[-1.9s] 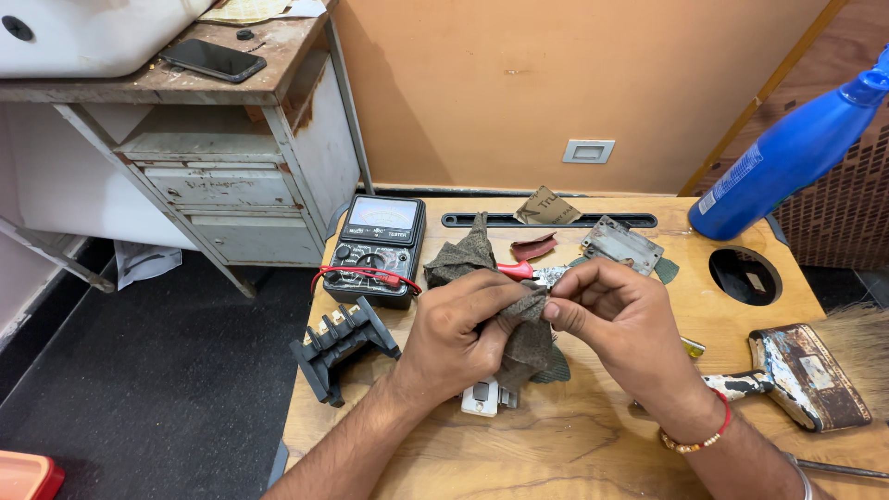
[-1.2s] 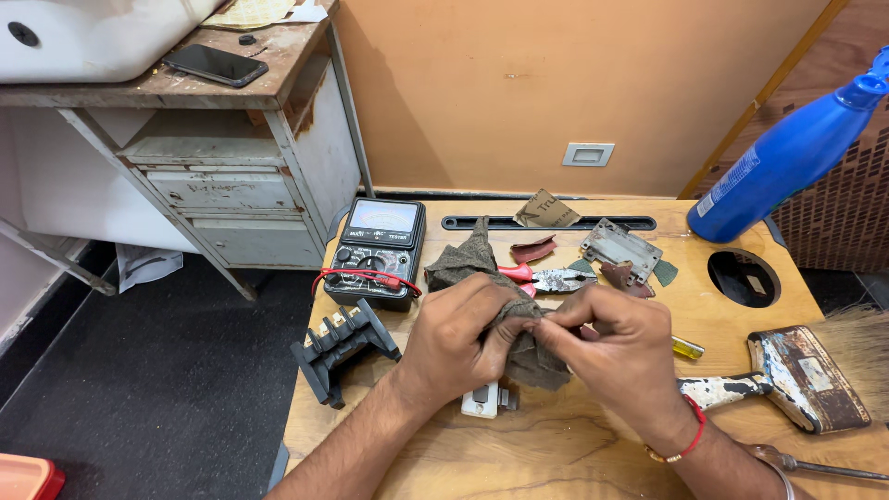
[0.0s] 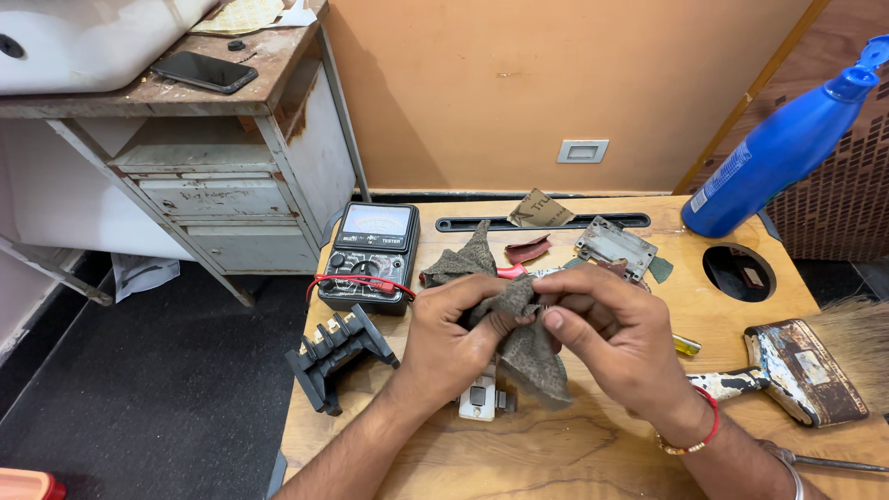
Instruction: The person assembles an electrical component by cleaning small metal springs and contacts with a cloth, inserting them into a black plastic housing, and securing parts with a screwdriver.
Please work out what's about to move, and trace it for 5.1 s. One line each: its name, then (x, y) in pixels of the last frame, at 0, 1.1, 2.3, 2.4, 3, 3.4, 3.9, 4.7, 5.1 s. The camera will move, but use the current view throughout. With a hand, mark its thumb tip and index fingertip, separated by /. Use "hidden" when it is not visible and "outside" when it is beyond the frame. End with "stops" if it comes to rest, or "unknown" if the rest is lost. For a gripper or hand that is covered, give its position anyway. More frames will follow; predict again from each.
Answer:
grey-brown cloth: (511, 308) (468, 217) stops
small metal spring: (532, 310) (572, 270) (483, 368) (477, 364) hidden hidden hidden hidden (610, 316)
black plastic housing: (342, 356) (342, 356) (342, 356) (342, 356) (342, 356) (342, 356) (342, 356) (372, 362) (527, 347)
white coil with metal core and wires: (479, 396) (479, 396) (450, 385) (447, 382) (446, 381) (445, 395) stops
left hand: (525, 310)/(522, 292) (499, 369)/(473, 322) (488, 423)/(454, 359) (486, 424)/(452, 359) (487, 424)/(448, 359) (478, 431)/(451, 361) (376, 403)/(319, 322) (358, 376)/(335, 337) (507, 352)/(488, 320)
right hand: (550, 314)/(541, 288) (581, 281)/(581, 258) (491, 383)/(478, 356) (495, 379)/(483, 347) (537, 339)/(544, 312) (555, 329)/(530, 300) (556, 349)/(544, 331) (557, 350)/(553, 330) (629, 340)/(628, 317)

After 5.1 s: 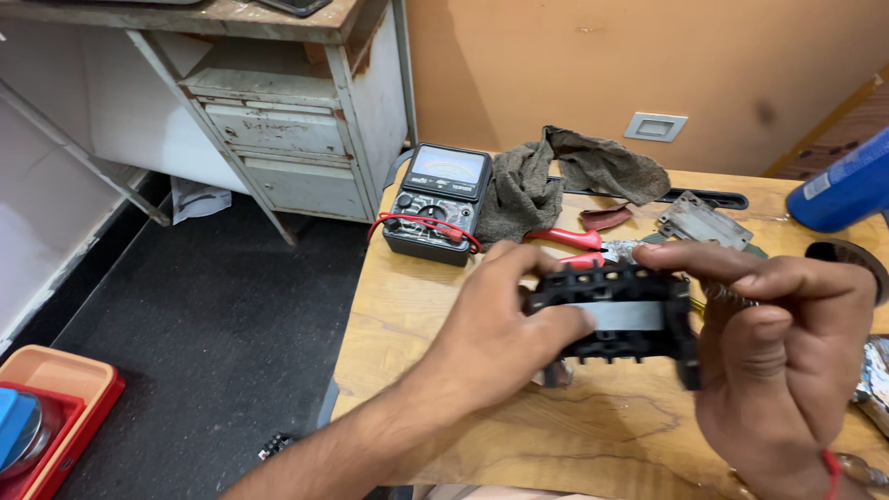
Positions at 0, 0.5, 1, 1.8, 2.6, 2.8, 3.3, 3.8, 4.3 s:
small metal spring: (729, 293) (857, 277) (788, 296) (689, 323) (668, 327) (669, 329) (665, 333) (672, 334) (667, 341)
black plastic housing: (614, 317) (727, 331) (713, 319) (682, 305) (686, 306) (685, 308) (682, 308) (680, 313) (671, 317)
left hand: (584, 321)/(558, 286) (734, 443)/(660, 267) (673, 380)/(657, 260) (633, 360)/(630, 246) (649, 362)/(631, 246) (648, 362)/(632, 248) (634, 362)/(633, 251) (628, 362)/(634, 257) (632, 370)/(630, 261)
right hand: (761, 321)/(747, 297) outside/(850, 294) (825, 282)/(832, 266) (698, 333)/(726, 324) (709, 340)/(727, 356) (708, 340)/(732, 360) (703, 348)/(702, 340) (700, 346)/(704, 331) (701, 359)/(719, 353)

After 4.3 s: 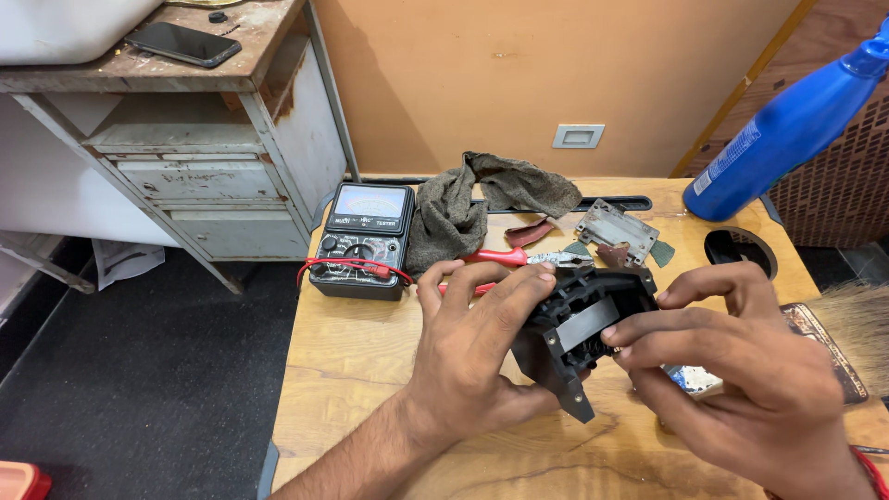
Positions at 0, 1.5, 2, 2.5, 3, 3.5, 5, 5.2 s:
small metal spring: (592, 349) (587, 361) (586, 337) (473, 227) (490, 243) hidden hidden hidden
black plastic housing: (586, 328) (584, 334) (572, 320) (465, 212) (482, 226) (525, 296) (533, 305) (532, 306)
left hand: (569, 378)/(545, 277) (569, 389)/(550, 283) (570, 376)/(535, 267) (487, 265)/(418, 187) (502, 282)/(437, 196) (535, 352)/(503, 243) (535, 359)/(512, 257) (534, 360)/(511, 258)
right hand: (624, 361)/(635, 355) (621, 374)/(656, 343) (626, 354)/(679, 330) (525, 376)/(514, 341) (594, 299)/(590, 276) (573, 285)/(561, 260) (559, 294)/(554, 267) (559, 297)/(553, 272)

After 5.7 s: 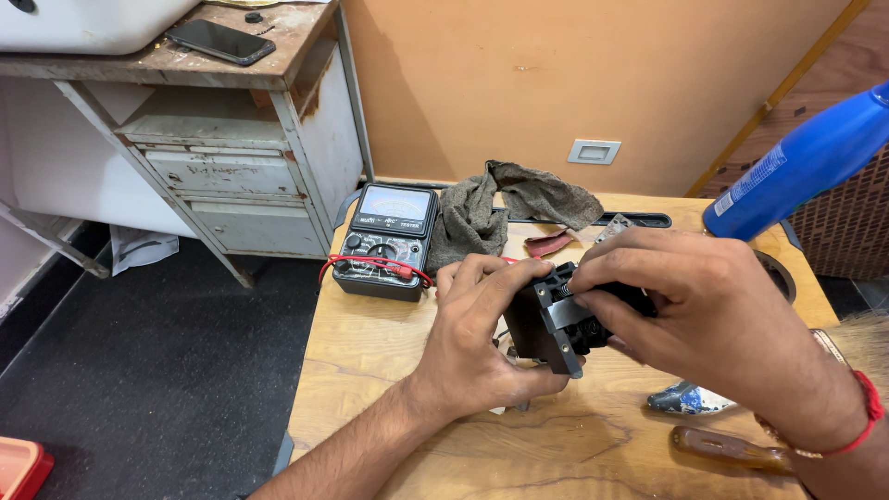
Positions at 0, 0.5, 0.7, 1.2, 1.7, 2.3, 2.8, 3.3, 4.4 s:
small metal spring: (563, 290) (558, 279) (557, 269) (495, 219) (484, 212) (480, 209) (496, 222) (506, 232) (561, 283)
black plastic housing: (561, 314) (559, 306) (563, 299) (512, 242) (502, 236) (500, 234) (513, 244) (525, 254) (575, 312)
white coil with metal core and wires: (506, 407) (506, 407) (506, 407) (506, 407) (467, 386) (557, 333) (635, 326) (667, 330) (683, 269)
left hand: (562, 376)/(544, 270) (569, 366)/(540, 264) (567, 361)/(537, 255) (524, 298)/(472, 215) (511, 294)/(459, 208) (510, 291)/(455, 203) (525, 302)/(476, 214) (533, 307)/(486, 222) (565, 373)/(535, 272)
right hand: (588, 305)/(582, 280) (578, 292)/(572, 263) (597, 264)/(599, 228) (537, 417)/(510, 351) (505, 405)/(478, 358) (611, 326)/(576, 299) (671, 329)/(642, 282) (717, 295)/(632, 292) (708, 321)/(651, 211)

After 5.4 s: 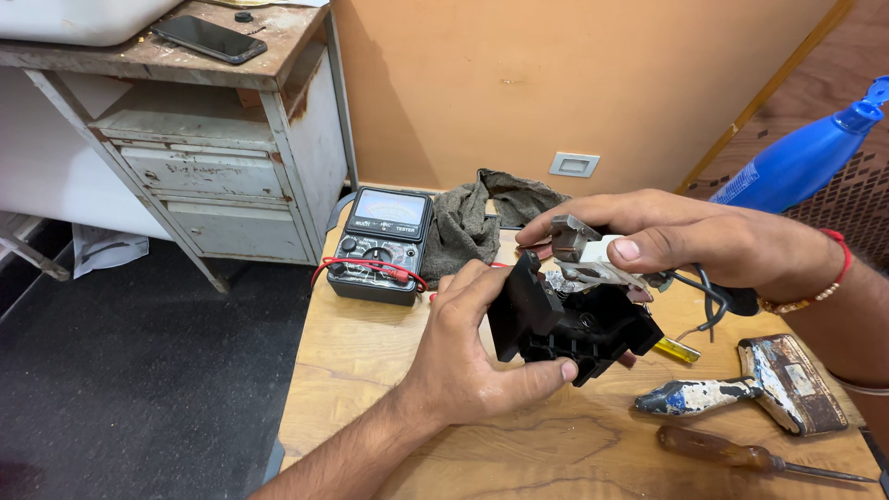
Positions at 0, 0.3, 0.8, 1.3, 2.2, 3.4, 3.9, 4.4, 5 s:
black plastic housing: (572, 322) (571, 322) (567, 320) (558, 312) (545, 308) (539, 310) (577, 358) (589, 303) (589, 313)
white coil with metal core and wires: (594, 258) (589, 265) (577, 268) (568, 271) (560, 278) (564, 313) (595, 366) (587, 319) (585, 336)
left hand: (567, 378)/(540, 282) (565, 378)/(534, 291) (564, 370)/(530, 299) (550, 348)/(536, 302) (554, 347)/(531, 306) (552, 382)/(520, 260) (563, 405)/(554, 298) (577, 364)/(542, 249) (586, 375)/(556, 255)
right hand: (618, 258)/(539, 241) (607, 266)/(542, 246) (594, 279)/(532, 266) (582, 281)/(516, 243) (548, 301)/(512, 227) (606, 310)/(563, 290) (627, 345)/(566, 290) (593, 343)/(613, 262) (609, 373)/(615, 259)

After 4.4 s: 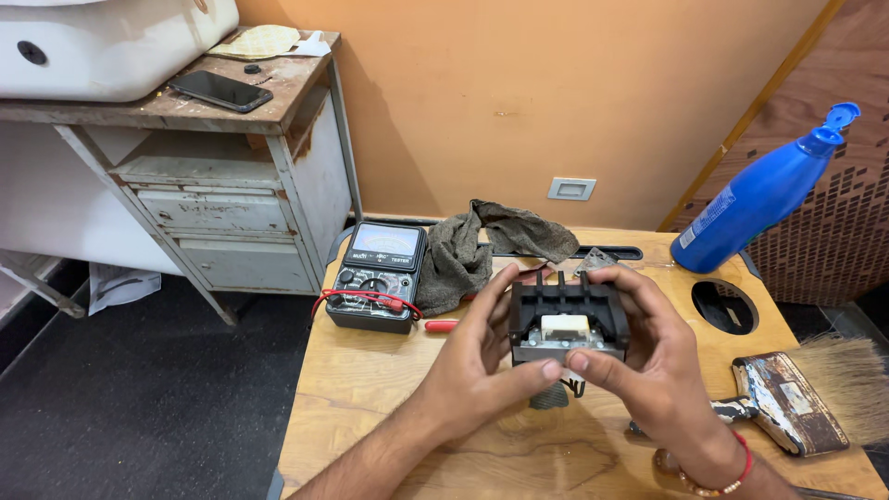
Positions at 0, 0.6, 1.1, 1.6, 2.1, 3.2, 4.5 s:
black plastic housing: (567, 319) (564, 329) (562, 334) (517, 297) (443, 381) (429, 366) (341, 359)
white coil with metal core and wires: (565, 335) (561, 351) (558, 353) (516, 307) (462, 391) hidden (338, 362)
grey metal base plate: (599, 258) (599, 258) (599, 258) (599, 258) (599, 258) (619, 280) (553, 415)
left hand: (554, 378)/(522, 269) (561, 388)/(533, 275) (565, 390)/(534, 286) (521, 336)/(498, 258) (471, 417)/(420, 337) (439, 407)/(413, 304) (339, 348)/(326, 326)
right hand: (572, 358)/(590, 279) (585, 385)/(586, 276) (585, 386)/(594, 288) (656, 311)/(637, 267) (658, 387)/(644, 370) (652, 306)/(584, 249) (622, 444)/(555, 353)

